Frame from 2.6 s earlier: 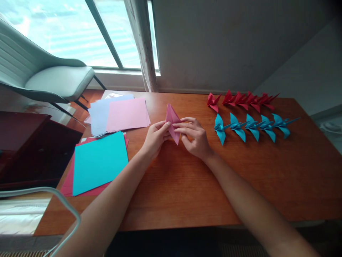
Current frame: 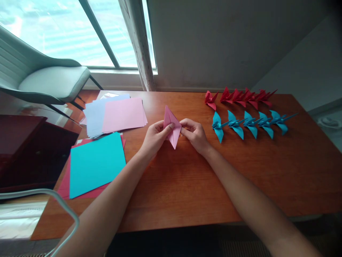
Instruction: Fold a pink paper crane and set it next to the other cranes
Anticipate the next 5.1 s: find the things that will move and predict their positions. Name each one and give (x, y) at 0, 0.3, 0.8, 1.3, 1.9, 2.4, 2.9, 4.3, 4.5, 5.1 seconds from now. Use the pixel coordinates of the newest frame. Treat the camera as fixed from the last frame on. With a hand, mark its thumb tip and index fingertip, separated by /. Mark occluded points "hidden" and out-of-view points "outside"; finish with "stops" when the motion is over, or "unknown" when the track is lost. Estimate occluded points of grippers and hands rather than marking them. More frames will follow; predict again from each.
pink folded origami paper: (172, 126) (172, 127) (176, 124) (176, 124) (182, 128) (184, 130) (184, 130) (187, 126) (186, 122) (184, 123)
left hand: (177, 124)/(176, 128) (177, 124)/(177, 128) (178, 128)/(176, 128) (175, 123)/(173, 129) (182, 131)/(178, 135) (183, 131)/(182, 133) (181, 131)/(182, 134) (184, 134)/(182, 135) (179, 128)/(176, 123) (179, 133)/(180, 123)
right hand: (177, 129)/(176, 129) (179, 125)/(178, 131) (179, 122)/(181, 130) (179, 124)/(180, 129) (179, 124)/(179, 127) (184, 120)/(185, 128) (183, 119)/(187, 129) unknown

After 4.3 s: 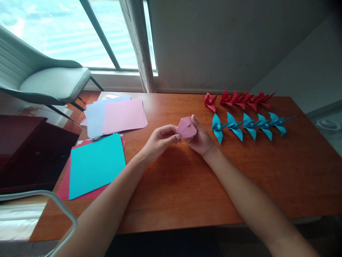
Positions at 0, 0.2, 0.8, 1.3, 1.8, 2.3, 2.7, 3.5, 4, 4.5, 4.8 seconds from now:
pink folded origami paper: (186, 128) (186, 124) (184, 124) (172, 125) (175, 127) (174, 125) (176, 127) (178, 126) (172, 122) stops
left hand: (183, 136)/(182, 137) (179, 129)/(176, 125) (179, 135)/(179, 124) (174, 127)/(176, 127) (176, 128)/(177, 126) (178, 130)/(177, 128) (179, 132)/(179, 130) (179, 132)/(179, 127) (175, 127)/(175, 127) (167, 120)/(171, 128) (172, 124)/(173, 129)

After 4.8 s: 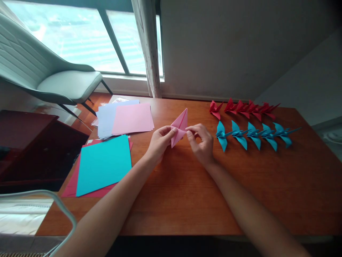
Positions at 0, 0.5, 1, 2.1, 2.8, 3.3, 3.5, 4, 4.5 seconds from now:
left hand: (179, 129)/(179, 134) (182, 131)/(182, 134) (179, 130)/(178, 134) (181, 132)/(181, 135) (182, 131)/(183, 135) (181, 130)/(180, 135) (183, 131)/(180, 136) (186, 134)/(182, 136) (190, 139)/(184, 137)
right hand: (188, 133)/(184, 132) (183, 132)/(185, 135) (183, 132)/(183, 135) (188, 132)/(184, 129) (185, 135)/(182, 132) (182, 133)/(185, 136) (181, 134)/(184, 138) (185, 130)/(187, 139) (187, 128)/(186, 135)

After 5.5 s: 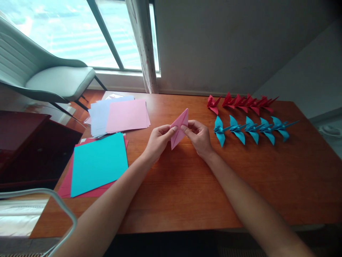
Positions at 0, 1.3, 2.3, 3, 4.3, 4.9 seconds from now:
pink folded origami paper: (179, 128) (180, 127) (174, 124) (179, 127) (179, 110) (182, 110)
left hand: (181, 129)/(180, 134) (182, 129)/(181, 135) (175, 125)/(175, 131) (179, 127)/(180, 132) (180, 110)/(177, 118) (182, 111)/(179, 117)
right hand: (181, 127)/(181, 126) (180, 128)/(182, 133) (184, 125)/(184, 131) (183, 126)/(184, 132) (184, 110)/(183, 115) (185, 110)/(186, 116)

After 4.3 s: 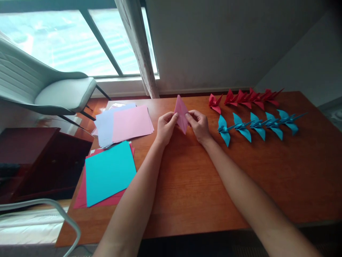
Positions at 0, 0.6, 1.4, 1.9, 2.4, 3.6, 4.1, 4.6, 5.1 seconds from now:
pink folded origami paper: (181, 114) (184, 114) (184, 114) (184, 113) (184, 112) (179, 124) (184, 125) (178, 124) (178, 124)
left hand: (182, 114)/(180, 122) (185, 115)/(182, 121) (183, 114)/(181, 121) (182, 113)/(183, 119) (182, 114)/(183, 120) (167, 113)/(168, 109) (181, 131)/(182, 131) (176, 129)/(178, 129) (176, 128)/(179, 129)
right hand: (186, 114)/(185, 118) (187, 113)/(188, 120) (188, 112)/(186, 117) (193, 111)/(190, 111) (192, 111)/(191, 112) (186, 119)/(183, 118) (187, 121)/(182, 119) (180, 130)/(179, 129) (181, 128)/(180, 130)

